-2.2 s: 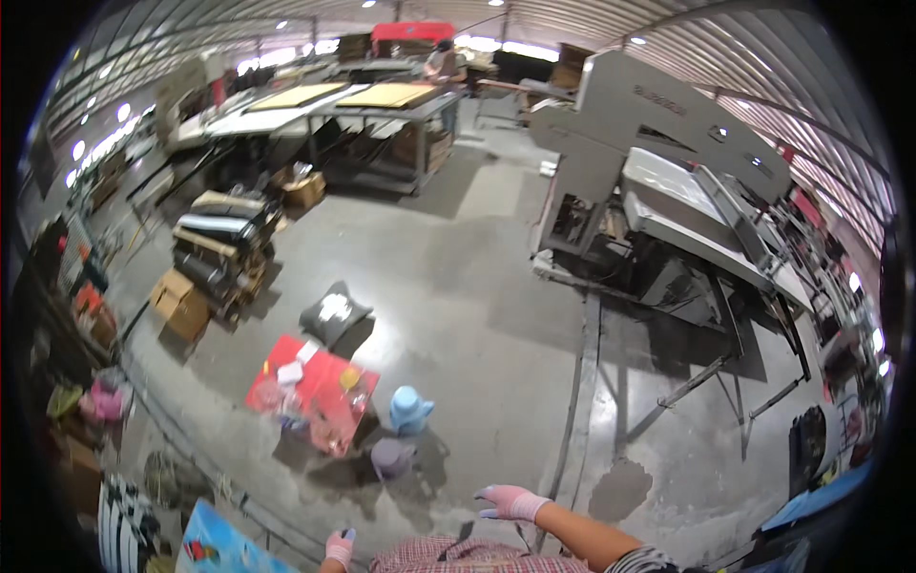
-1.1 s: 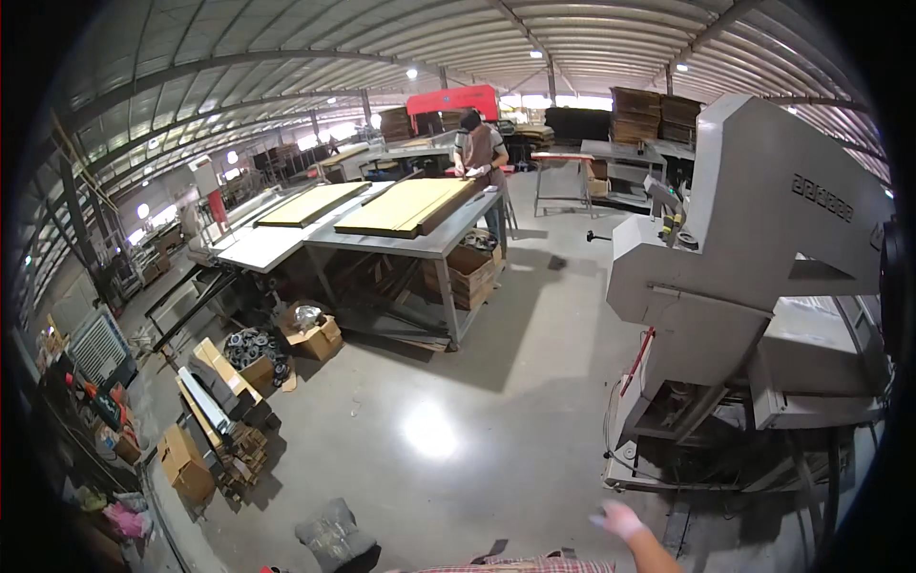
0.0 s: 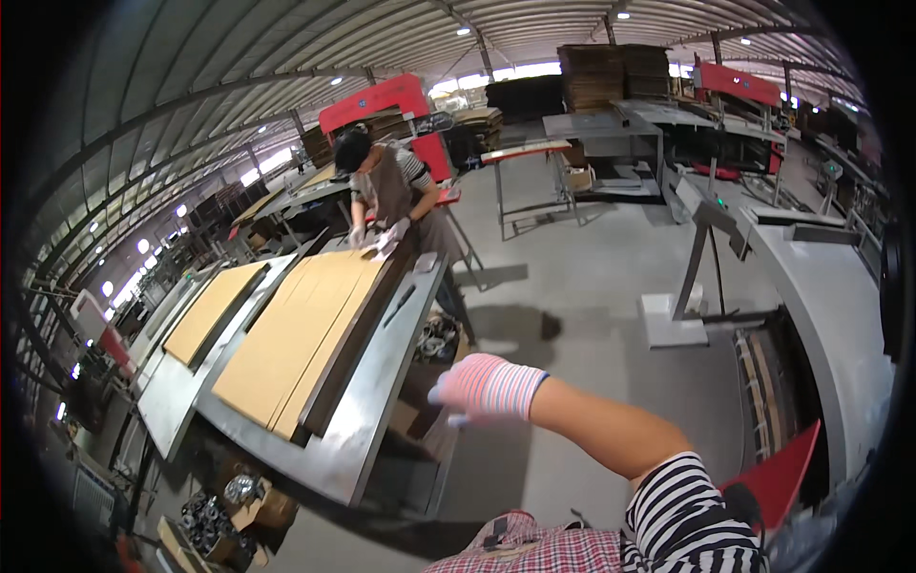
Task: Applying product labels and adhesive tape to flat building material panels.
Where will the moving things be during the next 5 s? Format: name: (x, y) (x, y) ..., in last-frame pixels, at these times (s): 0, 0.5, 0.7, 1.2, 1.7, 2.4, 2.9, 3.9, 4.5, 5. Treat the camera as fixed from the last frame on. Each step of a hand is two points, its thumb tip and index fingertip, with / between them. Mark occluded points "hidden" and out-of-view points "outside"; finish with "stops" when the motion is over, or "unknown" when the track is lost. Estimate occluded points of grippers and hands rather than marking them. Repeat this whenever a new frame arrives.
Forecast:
left hand: outside (469, 314)/(472, 317) (498, 265)/(497, 269) (473, 242)/(471, 247) (481, 181)/(480, 185) (418, 162)/(417, 164) (388, 213)/(389, 220) (291, 235)/(293, 239) (247, 244)/(247, 248) (237, 245)/(238, 247)
right hand: (456, 421)/(451, 400) (648, 382)/(652, 385) (645, 329)/(648, 334) (561, 225)/(564, 227) (529, 186)/(531, 188) (454, 165)/(454, 169) (396, 186)/(396, 188) (310, 216)/(311, 217) (296, 228)/(298, 230) (264, 232)/(265, 233)

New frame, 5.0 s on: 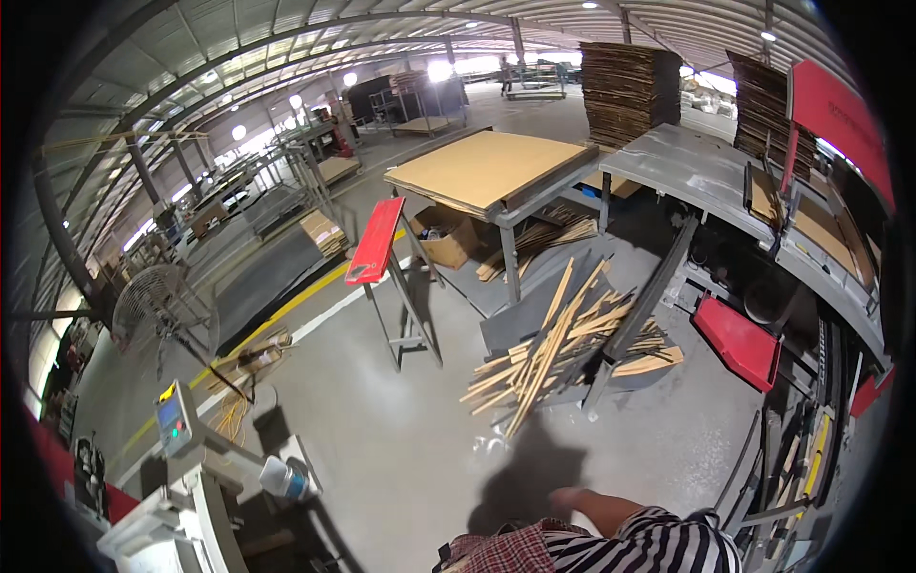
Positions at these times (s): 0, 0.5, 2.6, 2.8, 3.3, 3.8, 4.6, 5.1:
long dark metal bar: (551, 179) (551, 179) (578, 160) (580, 156) (583, 153) (514, 138) stops
tape roll with paper labels: hidden hidden hidden hidden hidden (408, 152) (414, 151) (427, 151)
left hand: outside (336, 363)/(340, 365) (414, 152)/(414, 148) (422, 153)/(420, 154) (438, 146)/(433, 147) (423, 145)/(420, 147) (408, 156)/(412, 151) (421, 158)/(426, 154)
right hand: (554, 511)/(551, 505) (435, 400)/(439, 399) (556, 197)/(571, 198) (548, 190)/(560, 200) (566, 189)/(577, 194) (530, 151)/(540, 147) (409, 151)/(413, 150) (418, 161)/(424, 160)

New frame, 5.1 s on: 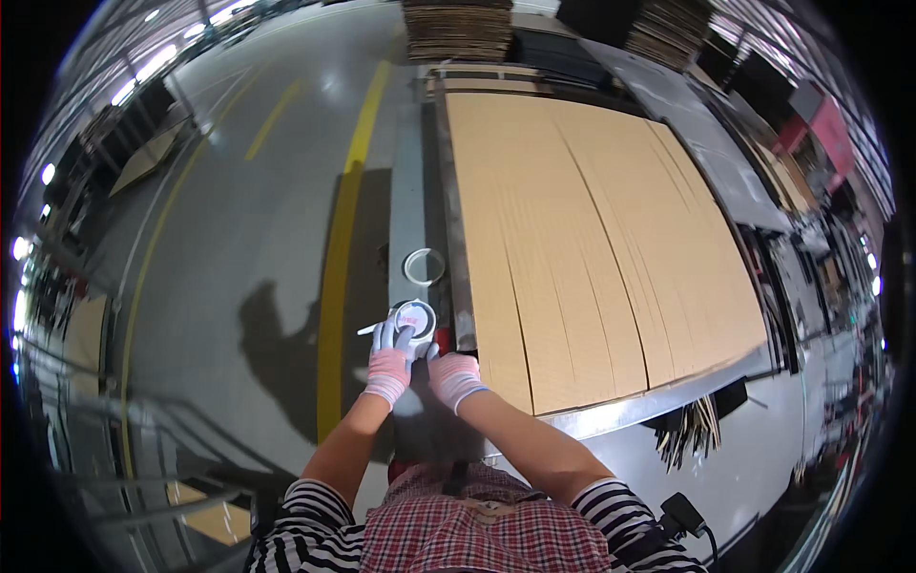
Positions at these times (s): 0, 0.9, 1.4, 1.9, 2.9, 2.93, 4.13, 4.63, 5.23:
red-handled knife: (442, 334) (529, 487) (518, 490) (497, 476) (499, 451) (498, 450) (599, 328) stops
tape roll with paper labels: (414, 319) (414, 298) stops
left hand: (407, 350)/(408, 328) (475, 400)/(479, 379) (468, 404)/(487, 379) (479, 401)/(491, 374) (497, 407)/(509, 379) (500, 407)/(512, 379) (446, 380)/(451, 378) (467, 404)/(469, 410) (474, 397)/(478, 402)
right hand: (436, 374)/(435, 353) (503, 516)/(508, 495) (505, 519)/(515, 499) (495, 513)/(516, 483) (501, 463)/(510, 459) (500, 464)/(510, 460) (511, 438)/(504, 402) (510, 438)/(493, 419) (510, 439)/(495, 416)

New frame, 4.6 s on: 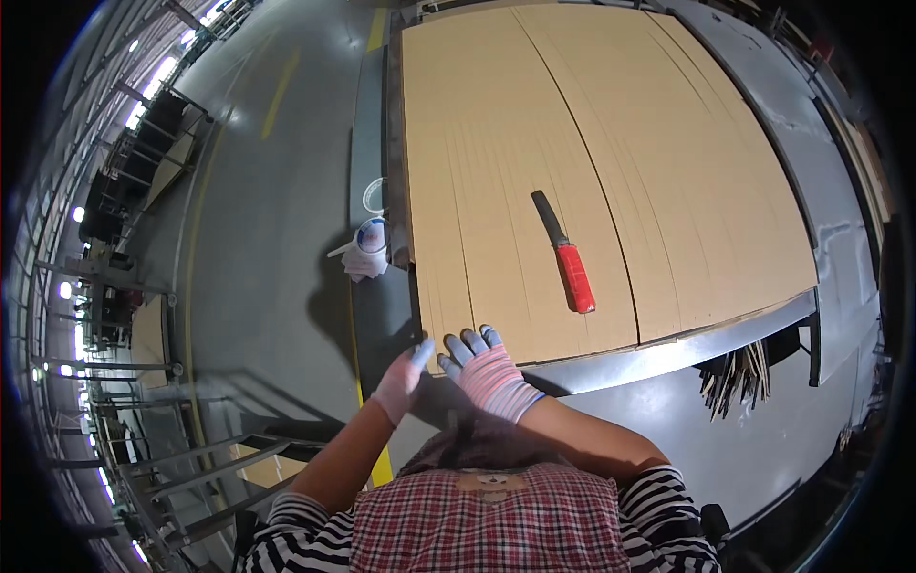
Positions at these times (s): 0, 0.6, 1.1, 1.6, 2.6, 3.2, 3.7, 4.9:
red-handled knife: (565, 254) (565, 254) (565, 254) (565, 254) (539, 225) (829, 306) (809, 308) (792, 299)
long tan and black offcut strip: (421, 215) (415, 230) (354, 308) (437, 502) (789, 457) hidden hidden hidden
left hand: (426, 340)/(440, 345) (426, 333)/(441, 338) (378, 401)/(414, 385) outside (540, 230)/(529, 212) (824, 331)/(822, 313) (792, 258)/(790, 251) (794, 265)/(788, 248)
right hand: (461, 378)/(446, 357) (460, 379)/(444, 354) (320, 405)/(374, 323) outside (774, 467)/(781, 461) (829, 329)/(817, 306) (808, 332)/(807, 320) (790, 321)/(787, 319)

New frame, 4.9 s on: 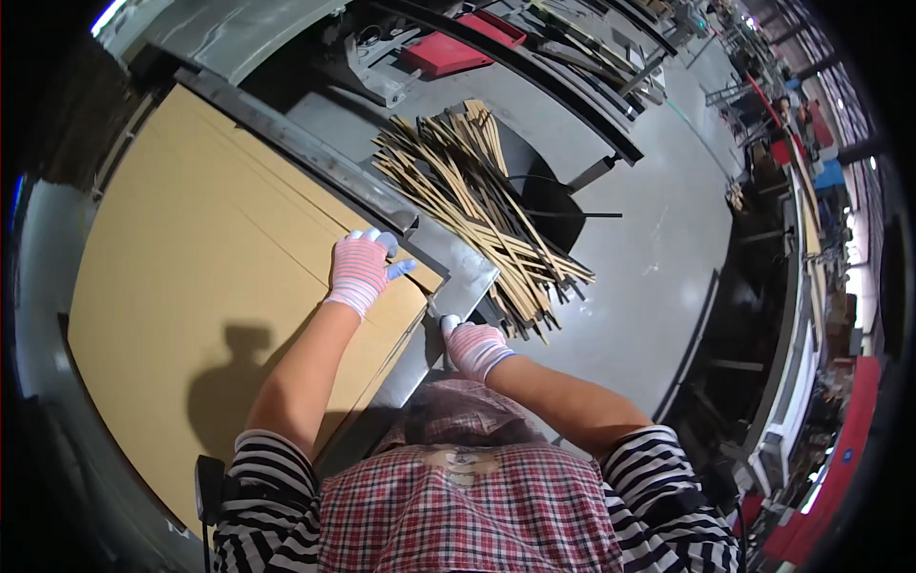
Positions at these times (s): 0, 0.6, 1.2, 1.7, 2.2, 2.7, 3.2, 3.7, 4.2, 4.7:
red-handled knife: (437, 314) (433, 297) (438, 297) (437, 306) (423, 298) (415, 293) (513, 339) (469, 251) (498, 261) (488, 358)
long tan and black offcut strip: (318, 193) (318, 193) (318, 193) (318, 193) (318, 193) (318, 193) (318, 193) (318, 193) (318, 193) (445, 263)
left hand: (411, 267)/(385, 254) (410, 267)/(385, 254) (409, 266)/(382, 254) (402, 270)/(378, 258) (400, 265)/(375, 256) (403, 262)/(376, 251) (394, 262)/(371, 254) (402, 341)/(390, 290) (459, 375)/(448, 333) (586, 421)/(575, 411)
right hand: (458, 339)/(459, 330) (458, 321)/(456, 309) (457, 322)/(457, 317) (468, 324)/(465, 317) (455, 316)/(452, 309) (445, 304)/(443, 305) (528, 371)/(530, 348) (470, 279)/(473, 259) (496, 289)/(497, 278) (571, 362)/(574, 335)

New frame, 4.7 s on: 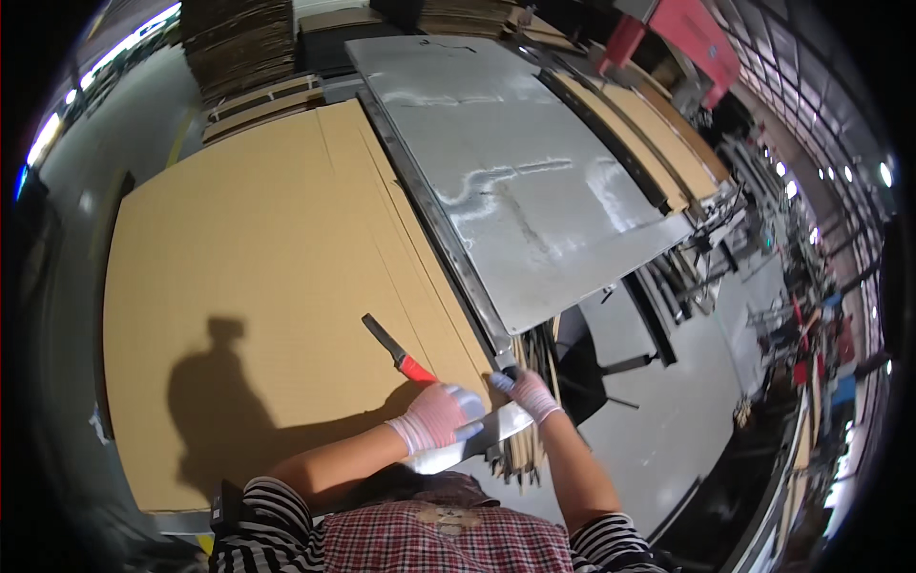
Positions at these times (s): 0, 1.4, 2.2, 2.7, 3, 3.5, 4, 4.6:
red-handled knife: (402, 358) (402, 358) (402, 358) (402, 358) (402, 358) (406, 335) (431, 319) (394, 219)
long dark metal bar: (437, 222) (437, 222) (437, 222) (422, 260) (430, 250) (355, 53) stops
long tan and black offcut strip: (424, 251) (530, 414) (590, 402) hidden hidden hidden hidden hidden
left hand: (475, 427)/(468, 412) (509, 420)/(509, 398) (510, 418)/(509, 399) (508, 411)/(508, 391) (506, 409)/(503, 392) (403, 412)/(409, 401) (394, 211)/(392, 209) (379, 152)/(371, 151)
right hand: (490, 383)/(505, 366) (569, 509)/(572, 482) (604, 400)/(617, 381) (489, 338)/(500, 309) (497, 321)/(507, 294) (411, 334)/(424, 311) (414, 267)/(425, 256) (379, 156)/(386, 162)

